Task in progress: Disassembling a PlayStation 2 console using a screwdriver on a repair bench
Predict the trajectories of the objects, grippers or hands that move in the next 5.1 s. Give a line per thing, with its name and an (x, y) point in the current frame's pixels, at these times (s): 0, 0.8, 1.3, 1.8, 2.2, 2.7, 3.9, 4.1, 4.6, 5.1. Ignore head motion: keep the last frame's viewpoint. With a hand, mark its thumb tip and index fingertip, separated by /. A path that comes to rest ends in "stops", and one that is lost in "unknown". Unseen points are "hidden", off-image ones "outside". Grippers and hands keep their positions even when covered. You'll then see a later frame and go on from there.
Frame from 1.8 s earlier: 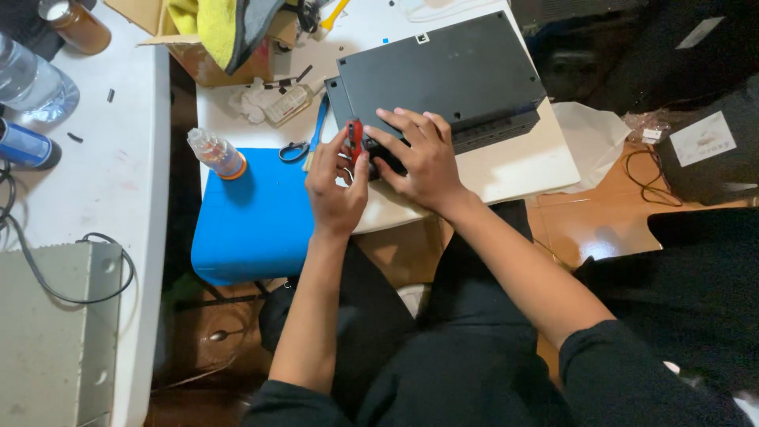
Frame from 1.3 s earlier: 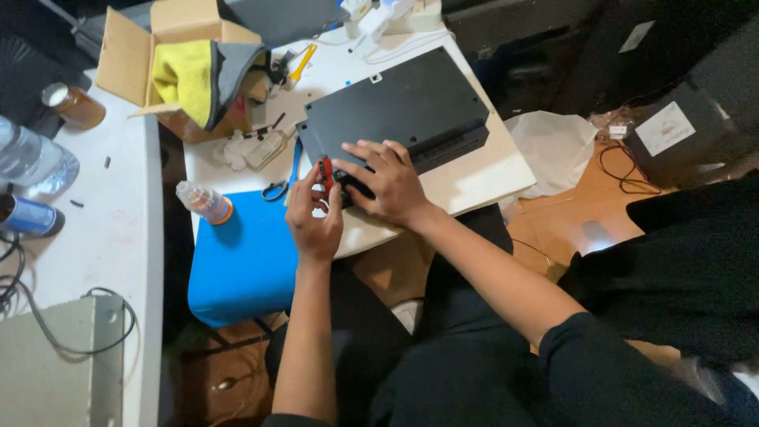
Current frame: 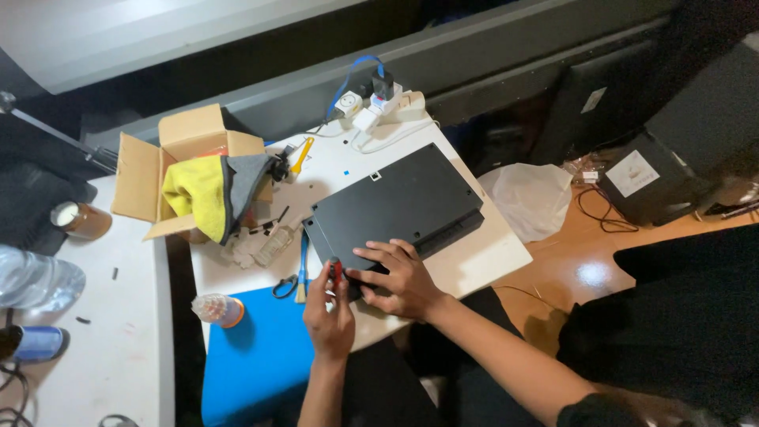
red-handled screwdriver: (336, 274) (327, 277) (324, 274) (324, 273) (329, 272) (334, 276) (344, 269) (343, 263) (350, 260) (351, 259)
left hand: (343, 284)/(329, 264) (333, 281)/(318, 268) (332, 278)/(315, 263) (333, 278)/(315, 260) (337, 278)/(319, 260) (339, 284)/(329, 259) (348, 271)/(339, 255) (346, 277)/(332, 247) (361, 273)/(352, 260) (367, 272)/(345, 280)
right hand: (362, 286)/(348, 272) (363, 293)/(351, 277) (354, 287)/(354, 271) (353, 287)/(353, 274) (352, 290)/(353, 275) (354, 291)/(353, 274) (348, 277)/(355, 256) (332, 279)/(343, 261) (342, 271)/(336, 257) (349, 264)/(333, 247)

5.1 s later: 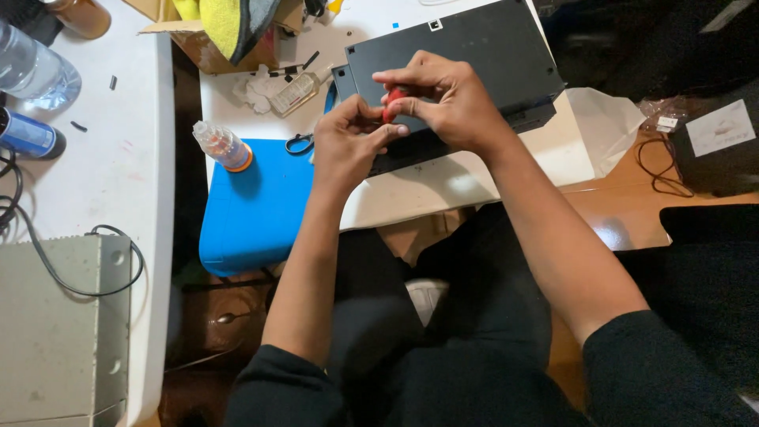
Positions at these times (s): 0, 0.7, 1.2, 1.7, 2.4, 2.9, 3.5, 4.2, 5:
red-handled screwdriver: (393, 102) (378, 102) (367, 102) (356, 109) (362, 137) (372, 124) (365, 130) (376, 127) (378, 125)
left hand: (407, 127)/(379, 131) (392, 125)/(371, 117) (382, 122)/(372, 86) (371, 123)/(348, 85) (367, 143)/(371, 139) (381, 133)/(364, 137) (371, 140)/(364, 142) (383, 136)/(365, 135) (384, 134)/(362, 134)
right hand: (390, 106)/(375, 75) (383, 100)/(358, 84) (401, 97)/(389, 79) (377, 142)/(379, 136) (392, 111)/(384, 114) (402, 102)/(396, 107) (398, 127)/(390, 125) (413, 124)/(403, 128) (410, 127)/(403, 131)

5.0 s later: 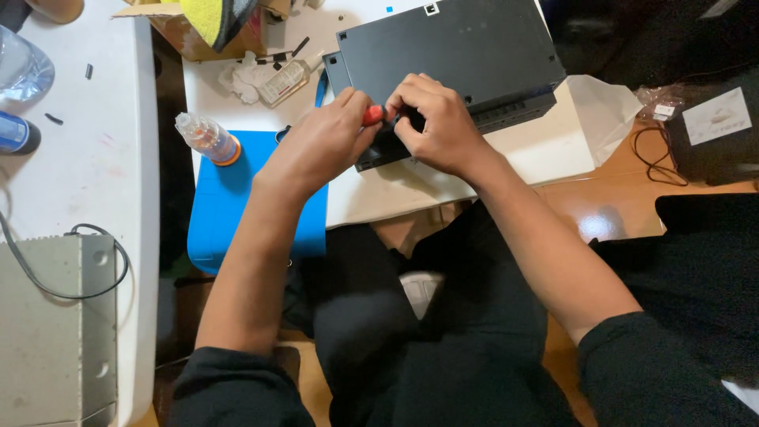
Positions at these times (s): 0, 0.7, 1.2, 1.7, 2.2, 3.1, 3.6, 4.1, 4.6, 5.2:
red-handled screwdriver: (371, 116) (330, 137) (340, 122) (354, 119) (352, 120) (333, 114) (341, 100) stops
left hand: (378, 126)/(355, 126) (353, 125)/(357, 124) (363, 117)/(362, 130) (379, 121)/(376, 128) (375, 123)/(373, 132) (359, 120)/(351, 106) (349, 107)/(337, 74) (353, 111)/(340, 79) (350, 109)/(337, 80) (353, 112)/(344, 81)
right hand: (405, 118)/(398, 123) (517, 45)/(518, 35) (520, 46)/(523, 21) (519, 46)/(521, 25) (522, 45)/(522, 26) (522, 46)/(525, 25) (387, 110)/(381, 105) (372, 127)/(383, 112) (379, 122)/(382, 111) (384, 120)/(385, 112)

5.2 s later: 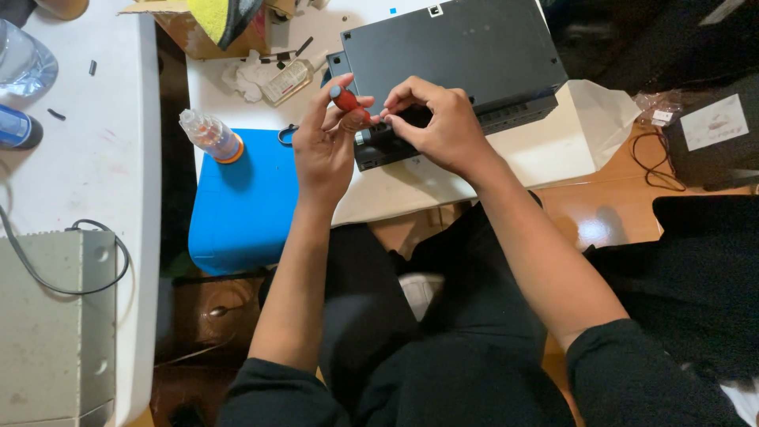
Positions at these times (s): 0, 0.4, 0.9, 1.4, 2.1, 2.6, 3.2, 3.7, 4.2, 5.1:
red-handled screwdriver: (349, 102) (364, 102) (365, 96) (362, 97) (364, 91) (365, 101) (371, 103) (362, 95) (384, 93) (366, 101)
left hand: (358, 112)/(350, 80) (368, 114)/(366, 65) (361, 112)/(372, 66) (359, 107)/(371, 69) (366, 117)/(365, 100) (364, 120)/(372, 113) (368, 120)/(377, 108) (364, 116)/(362, 119) (387, 120)/(373, 92) (364, 119)/(372, 113)
right hand: (388, 120)/(390, 111) (381, 103)/(366, 56) (364, 102)/(353, 76) (361, 101)/(350, 78) (359, 101)/(346, 60) (361, 105)/(346, 80) (359, 111)/(357, 96) (365, 100)/(351, 76) (361, 104)/(364, 93) (369, 108)/(354, 84)

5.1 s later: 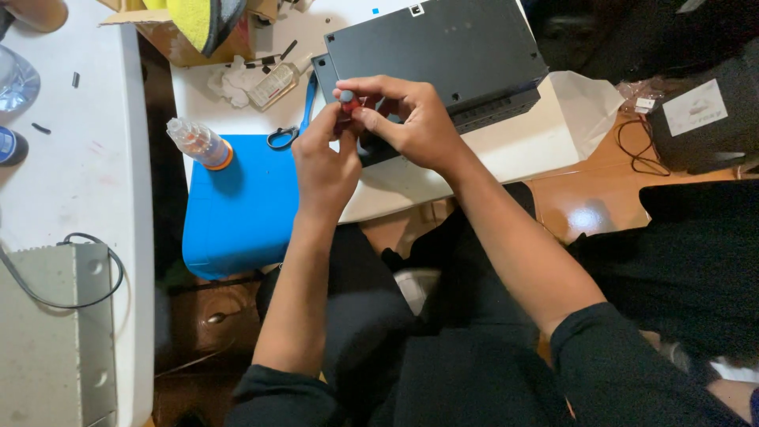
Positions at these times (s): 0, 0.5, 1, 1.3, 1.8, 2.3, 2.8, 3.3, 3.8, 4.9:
red-handled screwdriver: (351, 104) (349, 113) (348, 104) (359, 109) (354, 102) (358, 103) (359, 102) (358, 102) (360, 132) (366, 122)
left hand: (350, 122)/(358, 116) (352, 119)/(356, 110) (348, 118)/(355, 107) (360, 123)/(362, 106) (364, 112)/(354, 95) (358, 121)/(359, 98) (351, 120)/(369, 106) (358, 119)/(366, 111) (365, 128)/(367, 121) (361, 127)/(359, 114)
right hand: (354, 112)/(338, 88) (336, 125)/(330, 97) (350, 108)/(342, 70) (350, 121)/(359, 92) (350, 113)/(350, 83) (342, 120)/(347, 87) (342, 118)/(346, 83) (341, 116)/(347, 88) (355, 148)/(350, 116) (358, 142)/(358, 109)

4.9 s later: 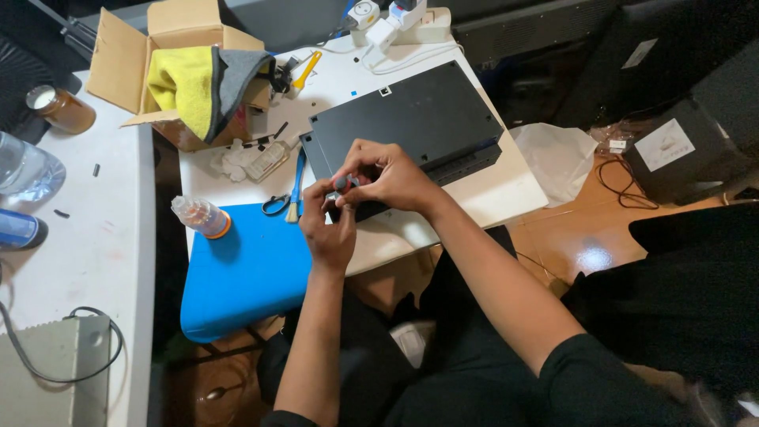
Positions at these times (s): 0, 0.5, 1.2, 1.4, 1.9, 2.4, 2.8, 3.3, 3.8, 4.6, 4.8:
red-handled screwdriver: (344, 187) (346, 182) (323, 209) (320, 210) (309, 195) (305, 195) (303, 184) stops
left hand: (341, 191)/(337, 180) (341, 189)/(342, 180) (354, 216)/(324, 203) (350, 213)/(327, 197) (311, 204)/(294, 189) (303, 211)/(305, 201) (345, 207)/(318, 186) (337, 205)/(323, 193) stops
right hand: (336, 205)/(335, 177) (338, 203)/(330, 176) (395, 180)/(410, 135) (420, 164)/(456, 110) (410, 171)/(444, 131) (390, 189)/(390, 160) (402, 177)/(411, 147) (410, 171)/(458, 130) stops

